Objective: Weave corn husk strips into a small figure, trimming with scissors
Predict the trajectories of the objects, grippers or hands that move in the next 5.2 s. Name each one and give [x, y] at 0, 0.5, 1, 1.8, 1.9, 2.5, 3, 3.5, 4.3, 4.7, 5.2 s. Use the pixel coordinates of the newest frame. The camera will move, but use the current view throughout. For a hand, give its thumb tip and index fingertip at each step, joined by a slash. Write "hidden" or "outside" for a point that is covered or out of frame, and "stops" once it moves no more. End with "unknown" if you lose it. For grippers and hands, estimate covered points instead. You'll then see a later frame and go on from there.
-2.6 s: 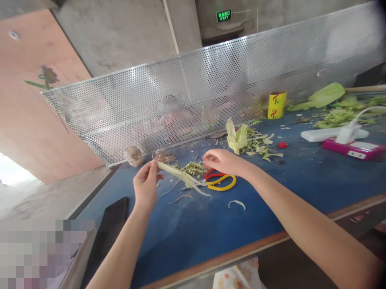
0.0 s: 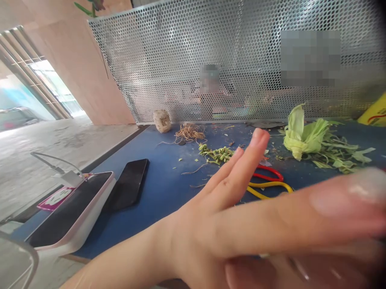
pale green corn husk strip bundle: hidden [302, 271] outside [271, 239] [262, 212] [246, 204] [235, 185] [239, 179] [250, 196] [256, 206] [250, 194]

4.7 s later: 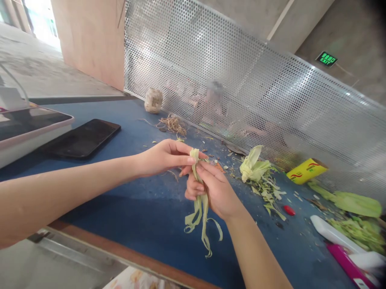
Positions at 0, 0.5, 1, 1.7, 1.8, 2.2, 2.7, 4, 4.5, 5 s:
pale green corn husk strip bundle: [201, 191] [200, 184] [189, 177] [169, 169] [169, 170] [163, 170] [169, 161] [248, 154] [253, 156] [247, 156]
scissors with red and yellow handles: [216, 191] [216, 191] [216, 191] [205, 183] [206, 183] [211, 172] [266, 169] [299, 193] [308, 197] [281, 200]
left hand: [196, 164]/[203, 164] [198, 155]/[191, 167] [194, 146]/[197, 151] [192, 142]/[189, 141] [193, 143]/[187, 142] [195, 147]/[186, 146] [220, 148]/[213, 150] [287, 163]/[286, 163] [295, 169]/[292, 166] [286, 165]/[283, 164]
right hand: [195, 164]/[186, 174] [199, 161]/[190, 165] [199, 161]/[188, 165] [212, 190]/[210, 180] [213, 190]/[212, 179] [220, 183]/[218, 173] [256, 167]/[270, 166] [284, 183]/[291, 191] [293, 185]/[302, 196] unknown

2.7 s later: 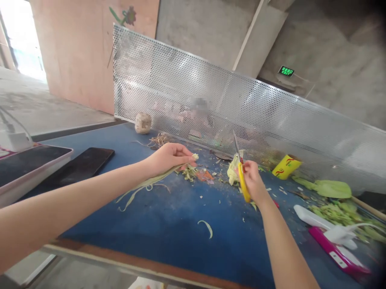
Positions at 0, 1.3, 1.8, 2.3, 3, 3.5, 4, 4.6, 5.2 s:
pale green corn husk strip bundle: [160, 176] [227, 160] [232, 161] [227, 162] [171, 164] [173, 161] [168, 158] [157, 162] [168, 164]
scissors with red and yellow handles: [241, 170] [273, 187] [281, 189] [260, 195] [229, 204] stops
left hand: [198, 159]/[194, 162] [258, 163]/[256, 163] [265, 167]/[263, 165] [258, 165]/[255, 164] [199, 139]/[195, 141] [185, 133]/[182, 136] [163, 127]/[161, 130] [166, 130]/[164, 135] [173, 137]/[168, 139]
right hand: [232, 170]/[244, 168] [258, 180]/[267, 186] [266, 181]/[275, 189] unknown

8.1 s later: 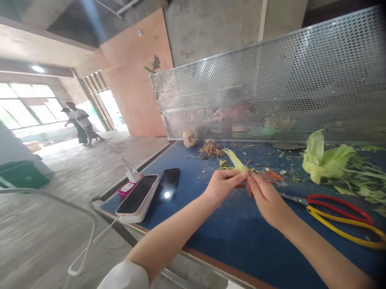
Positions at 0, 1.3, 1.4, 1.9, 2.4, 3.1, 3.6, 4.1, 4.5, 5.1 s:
pale green corn husk strip bundle: [238, 163] [236, 165] [237, 165] [243, 177] [240, 176] [232, 167] [241, 174] [232, 169] [230, 170] [237, 174]
left hand: [250, 174]/[253, 178] [251, 182]/[250, 184] [251, 181]/[250, 182] [248, 187]/[251, 188] [248, 187]/[251, 190] [244, 180]/[246, 181] [255, 189]/[256, 185] [250, 183]/[251, 180] [248, 186]/[246, 188] [251, 184]/[249, 190]
right hand: [247, 178]/[242, 184] [253, 169]/[254, 184] [256, 168]/[259, 187] [249, 171]/[262, 195] [261, 164]/[257, 194] [250, 173]/[249, 190] [258, 169]/[244, 178] [252, 182]/[243, 170] [250, 187]/[238, 176] [248, 195]/[237, 182]

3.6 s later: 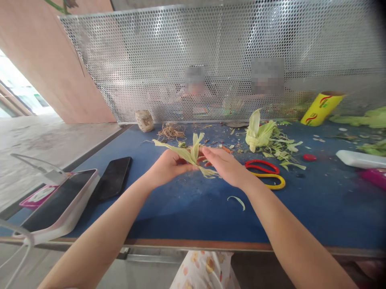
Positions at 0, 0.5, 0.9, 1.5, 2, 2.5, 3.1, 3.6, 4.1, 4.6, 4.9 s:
pale green corn husk strip bundle: [188, 156] [181, 152] [180, 154] [183, 157] [180, 154] [180, 155] [175, 155] [185, 169] [172, 181] stops
short piece of brown twine: hidden hidden hidden hidden hidden hidden [197, 155] [199, 151] [197, 152] [198, 147] [198, 143]
left hand: [201, 169]/[203, 165] [198, 164]/[200, 161] [197, 167]/[196, 169] [195, 165]/[195, 171] [194, 157]/[193, 160] [196, 156]/[196, 158] [198, 155]/[198, 158] [186, 147]/[191, 131] [200, 149]/[199, 162] [196, 151]/[195, 152] [198, 151]/[193, 154]
right hand: [202, 149]/[192, 160] [199, 162]/[192, 152] [199, 167]/[188, 159] [194, 176]/[182, 166] [202, 164]/[189, 165] [199, 163]/[196, 166] [205, 154]/[201, 158] [204, 154]/[204, 156] [201, 157]/[202, 160] [201, 152]/[201, 152] [202, 153]/[199, 149]

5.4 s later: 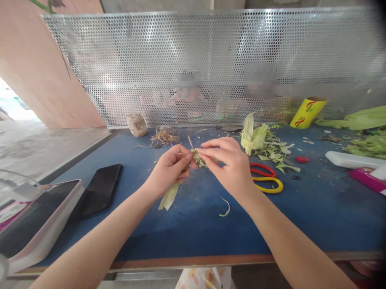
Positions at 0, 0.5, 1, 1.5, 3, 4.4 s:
pale green corn husk strip bundle: [171, 191] [173, 194] [194, 156] [193, 156] [169, 187] [190, 163]
short piece of brown twine: [191, 145] [192, 147] [200, 149] [199, 152] hidden hidden
left hand: [197, 155]/[190, 161] [197, 158]/[193, 163] [196, 162]/[199, 163] [198, 162]/[199, 164] [192, 156]/[190, 162] [193, 167]/[197, 169]
right hand: [205, 155]/[197, 154] [202, 156]/[197, 153] [203, 155]/[200, 154] [204, 154]/[201, 153] [199, 168]/[193, 171] [197, 160]/[191, 162]

